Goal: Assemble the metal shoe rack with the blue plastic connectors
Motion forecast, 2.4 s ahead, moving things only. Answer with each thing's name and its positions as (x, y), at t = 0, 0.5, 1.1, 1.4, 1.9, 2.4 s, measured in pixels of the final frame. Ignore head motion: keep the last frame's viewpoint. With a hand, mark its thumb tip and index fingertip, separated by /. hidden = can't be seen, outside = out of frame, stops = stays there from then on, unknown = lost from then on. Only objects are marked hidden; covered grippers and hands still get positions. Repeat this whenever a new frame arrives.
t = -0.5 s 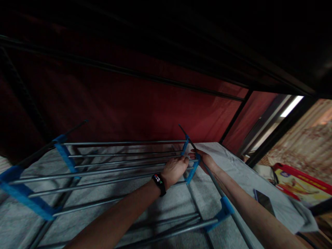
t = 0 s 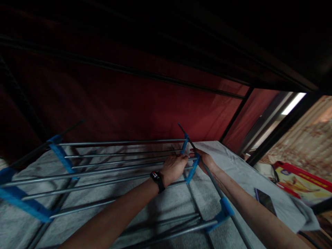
left hand: (184, 162)/(189, 159) (187, 163)/(187, 164) (174, 142)/(175, 144) stops
right hand: (195, 150)/(192, 151) (196, 148)/(192, 150) (187, 137)/(185, 138) stops

